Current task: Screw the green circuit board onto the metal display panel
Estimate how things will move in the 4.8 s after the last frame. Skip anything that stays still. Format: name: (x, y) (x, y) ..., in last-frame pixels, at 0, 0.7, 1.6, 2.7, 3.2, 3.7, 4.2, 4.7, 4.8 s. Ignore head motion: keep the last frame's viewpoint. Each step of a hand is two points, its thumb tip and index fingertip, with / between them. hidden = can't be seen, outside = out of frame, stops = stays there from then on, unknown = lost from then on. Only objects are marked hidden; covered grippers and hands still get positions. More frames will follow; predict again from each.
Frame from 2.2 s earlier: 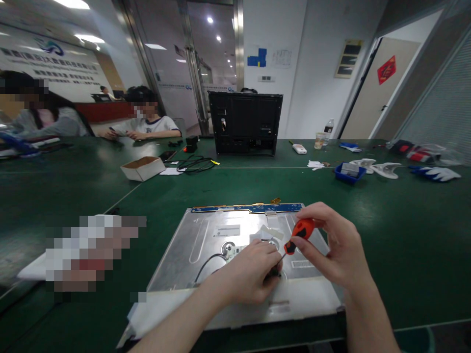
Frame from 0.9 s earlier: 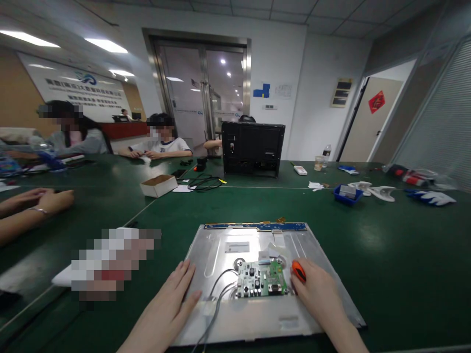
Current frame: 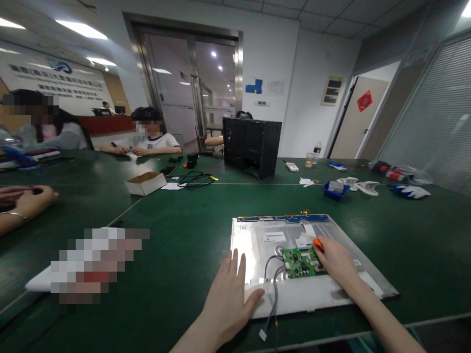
orange and black screwdriver: (318, 245) hidden (332, 226) (348, 239) (331, 231) (312, 242) (371, 234) (363, 235) (348, 239)
metal display panel: (294, 259) (319, 241) (337, 236) (339, 233) (342, 235) (349, 236) (394, 231) (395, 233) (383, 235)
green circuit board: (302, 262) (328, 244) hidden (347, 238) (354, 237) (363, 240) (386, 238) (409, 236) (399, 238)
left hand: (261, 288)/(244, 257) (300, 262)/(276, 238) (320, 252)/(295, 233) (317, 252)/(304, 241) (314, 253)/(316, 250) (301, 248)/(304, 244) (293, 292)/(294, 290) (286, 301)/(287, 295) (285, 302)/(286, 294)

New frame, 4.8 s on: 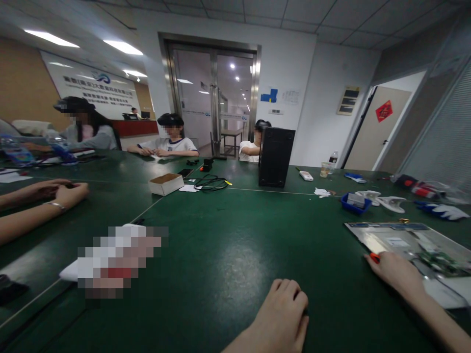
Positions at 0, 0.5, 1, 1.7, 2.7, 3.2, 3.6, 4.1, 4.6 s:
orange and black screwdriver: (375, 258) (264, 297) (191, 337) (323, 254) (319, 260) (298, 261) (288, 245) (285, 249) (285, 248)
metal display panel: (419, 259) (334, 273) (281, 282) (256, 274) (249, 277) stops
green circuit board: (439, 264) (343, 274) (288, 285) (265, 278) (258, 280) stops
left hand: (306, 322)/(307, 314) (274, 247)/(276, 241) (238, 233)/(242, 238) (224, 235)/(231, 238) (223, 236)/(225, 238) (212, 277)/(216, 266) (217, 278)/(217, 272) (226, 262)/(228, 256) (229, 254)/(229, 259)
right hand: (367, 253)/(378, 272) (257, 305)/(266, 295) outside/(189, 324) (315, 250)/(312, 245) (314, 257)/(312, 254) (294, 272)/(293, 273) (286, 253)/(285, 255) (279, 255)/(277, 257) (279, 253)/(280, 257)

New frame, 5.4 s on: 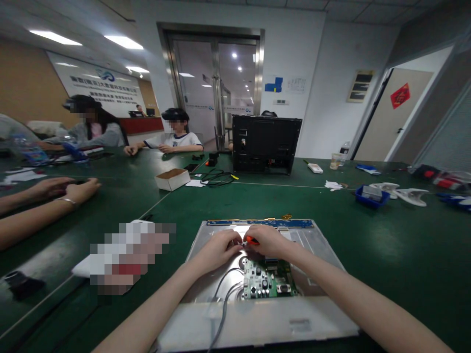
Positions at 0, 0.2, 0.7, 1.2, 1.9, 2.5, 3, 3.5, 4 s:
orange and black screwdriver: (252, 240) (265, 238) (285, 294) (286, 253) (299, 259) (308, 248) (316, 239) (312, 248) (311, 248)
green circuit board: (268, 278) (268, 278) (268, 279) (263, 253) (269, 279) stops
left hand: (241, 247)/(241, 248) (241, 248)/(241, 247) (241, 280)/(245, 264) (245, 262)/(244, 268) (242, 280)/(248, 264) (248, 293)/(252, 265) (238, 240)/(239, 239) (241, 247)/(243, 244) (240, 246)/(239, 250)
right hand: (249, 246)/(247, 246) (263, 239)/(257, 238) (274, 300)/(268, 283) (273, 251)/(275, 251) (291, 292)/(277, 253) (292, 260)/(283, 244) (314, 217)/(296, 233) (308, 222)/(289, 241) (308, 222)/(286, 238)

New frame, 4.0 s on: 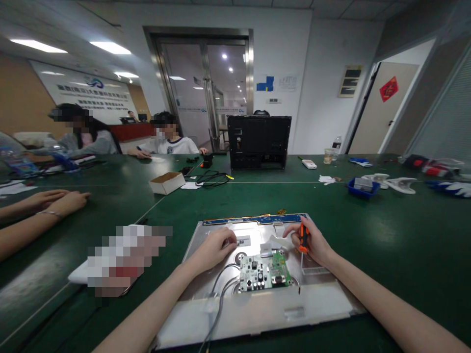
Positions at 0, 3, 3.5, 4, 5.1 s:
orange and black screwdriver: (303, 240) hidden hidden (261, 217) (260, 221)
left hand: (235, 244)/(234, 247) (234, 247)/(234, 250) (234, 247)/(233, 250) (234, 247)/(233, 250) (243, 260)/(244, 260)

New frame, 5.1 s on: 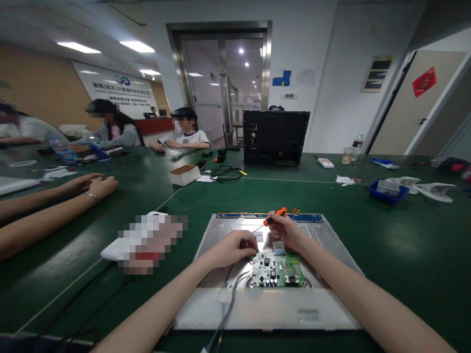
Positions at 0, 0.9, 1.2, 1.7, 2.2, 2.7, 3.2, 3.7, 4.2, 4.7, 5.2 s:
orange and black screwdriver: (274, 218) (273, 217) (273, 217) (273, 216) (272, 204) (258, 213) (256, 216) (256, 217) stops
right hand: (266, 212)/(270, 219) (266, 211)/(269, 220) (266, 210)/(268, 220) (268, 207)/(269, 218) (264, 199)/(273, 189) (251, 220)/(247, 199) (250, 224)/(248, 204) (250, 225)/(248, 207) (251, 227)/(248, 208) (262, 226)/(250, 209) (258, 229)/(252, 218)

